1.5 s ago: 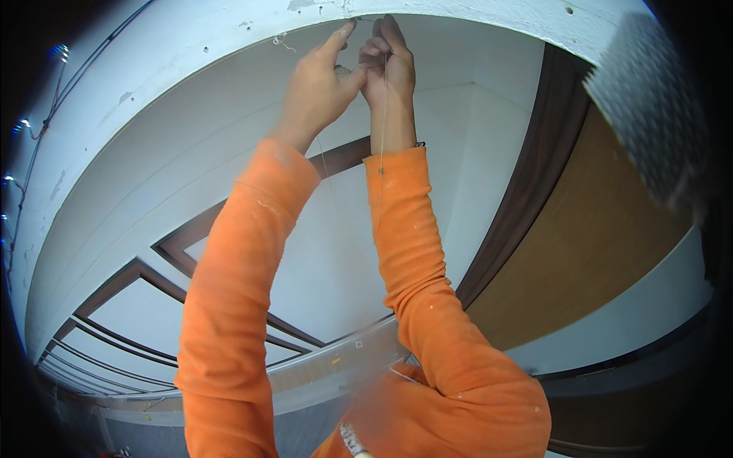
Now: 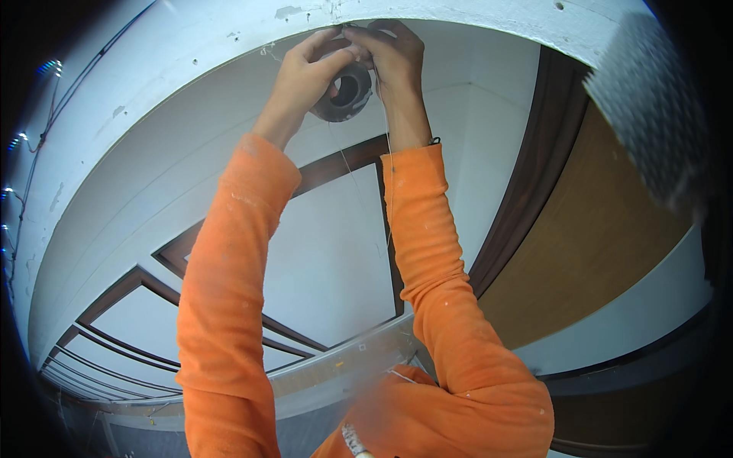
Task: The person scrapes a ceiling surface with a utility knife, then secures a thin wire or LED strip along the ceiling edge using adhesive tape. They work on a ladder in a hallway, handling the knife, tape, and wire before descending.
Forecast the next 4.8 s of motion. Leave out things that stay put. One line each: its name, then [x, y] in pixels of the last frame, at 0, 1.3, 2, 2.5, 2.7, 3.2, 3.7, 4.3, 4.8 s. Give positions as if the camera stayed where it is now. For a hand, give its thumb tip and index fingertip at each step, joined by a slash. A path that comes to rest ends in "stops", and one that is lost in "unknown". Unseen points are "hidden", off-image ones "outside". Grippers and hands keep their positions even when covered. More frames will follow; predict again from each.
grey spool of thin white string: [340, 89] [351, 95] [359, 97] [347, 107] [340, 92] [358, 98] [318, 85] [284, 195] [267, 282]
left hand: [357, 52]/[338, 32] [347, 56]/[337, 35] [358, 60]/[341, 35] [353, 47]/[369, 51] [344, 37]/[357, 40] [373, 53]/[384, 48] [328, 34]/[341, 35] [262, 175]/[282, 173] [262, 246]/[276, 242]
right hand: [349, 34]/[364, 32] [356, 34]/[364, 29] [403, 33]/[396, 30] [368, 68]/[361, 63] [370, 67]/[364, 66] [423, 72]/[408, 70] [443, 199]/[435, 198] [356, 373]/[352, 371] [392, 425]/[389, 424]

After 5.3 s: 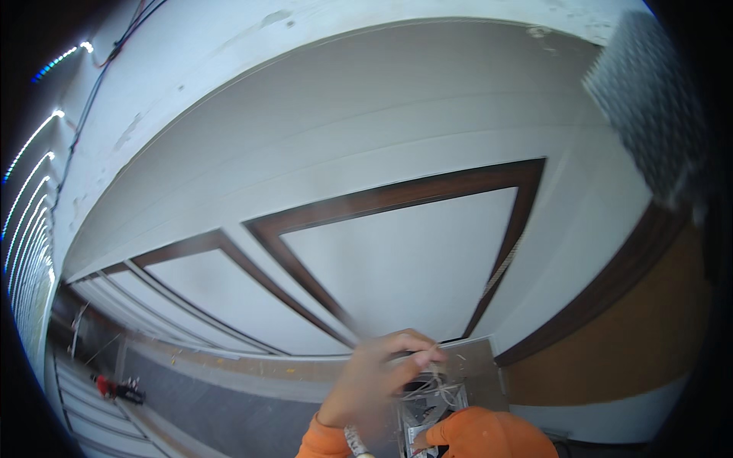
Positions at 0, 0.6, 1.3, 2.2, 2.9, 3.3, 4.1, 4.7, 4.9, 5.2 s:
grey spool of thin white string: [415, 376] [388, 431] outside outside outside [370, 440] [374, 445] [375, 446] [401, 452] [423, 429]
red utility knife: hidden [517, 246] [561, 79] [577, 95] [590, 72] [595, 72] [455, 333] [376, 434] [398, 439] [417, 414]
left hand: [430, 356]/[438, 355] [383, 401]/[381, 397] outside/[315, 453] unknown
right hand: [437, 428]/[427, 425] [499, 263]/[501, 257] [552, 81]/[554, 72] [575, 114]/[584, 98] [599, 91]/[606, 71] [604, 90]/[609, 65] [444, 333]/[447, 321] [383, 454]/[376, 445] [403, 457]/[398, 450] [420, 428]/[415, 420]

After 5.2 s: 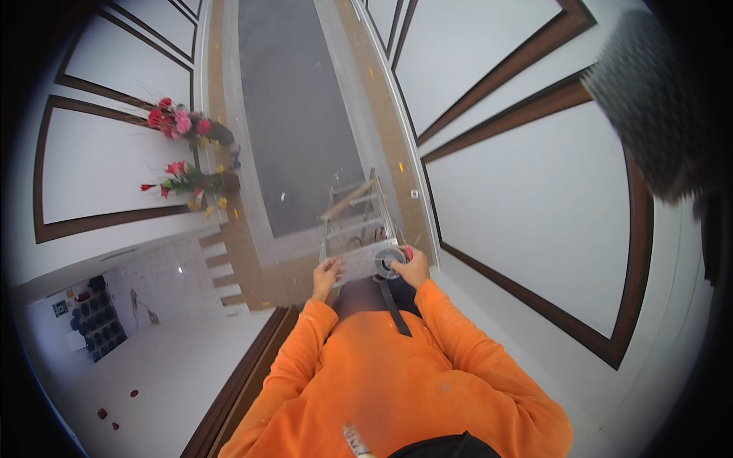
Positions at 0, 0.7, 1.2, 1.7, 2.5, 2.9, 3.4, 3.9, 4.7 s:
grey spool of thin white string: [389, 262] [389, 250] [363, 255] [356, 257] [372, 248] [372, 241] [406, 230] [400, 232] [392, 225]
red utility knife: [408, 253] [408, 254] [378, 252] [370, 254] hidden hidden hidden [401, 248] hidden
left hand: [339, 260]/[341, 258] [339, 263]/[336, 262] [335, 266]/[332, 266] [332, 265]/[328, 267] [338, 260]/[335, 262] [345, 262]/[341, 258] [352, 256]/[345, 252] [357, 255]/[349, 245] [356, 250]/[342, 255]
right hand: [392, 261]/[398, 250] [390, 254]/[398, 243] [366, 257]/[372, 248] [358, 261]/[367, 250] [364, 248]/[373, 239] [366, 245]/[376, 234] [412, 228]/[402, 225] [404, 231]/[390, 228] [399, 220]/[383, 219]

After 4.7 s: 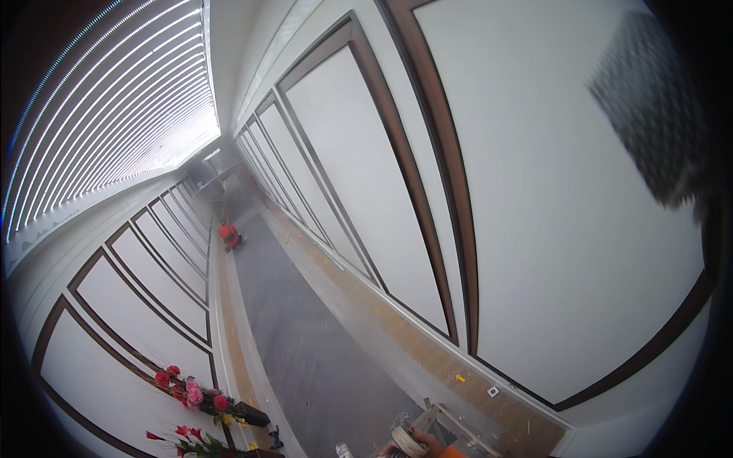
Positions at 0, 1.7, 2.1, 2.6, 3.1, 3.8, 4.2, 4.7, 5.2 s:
grey spool of thin white string: [408, 442] [457, 443] [448, 443] [486, 437] outside outside outside outside [373, 454]
red utility knife: hidden [471, 457] [459, 454] outside outside outside outside outside [379, 450]
left hand: outside outside/[357, 440] outside/[434, 452] outside outside unknown
right hand: [412, 430]/[389, 441] [465, 447]/[457, 456] [457, 441]/[447, 448] [496, 437]/[482, 440] outside outside outside outside [372, 453]/[379, 456]

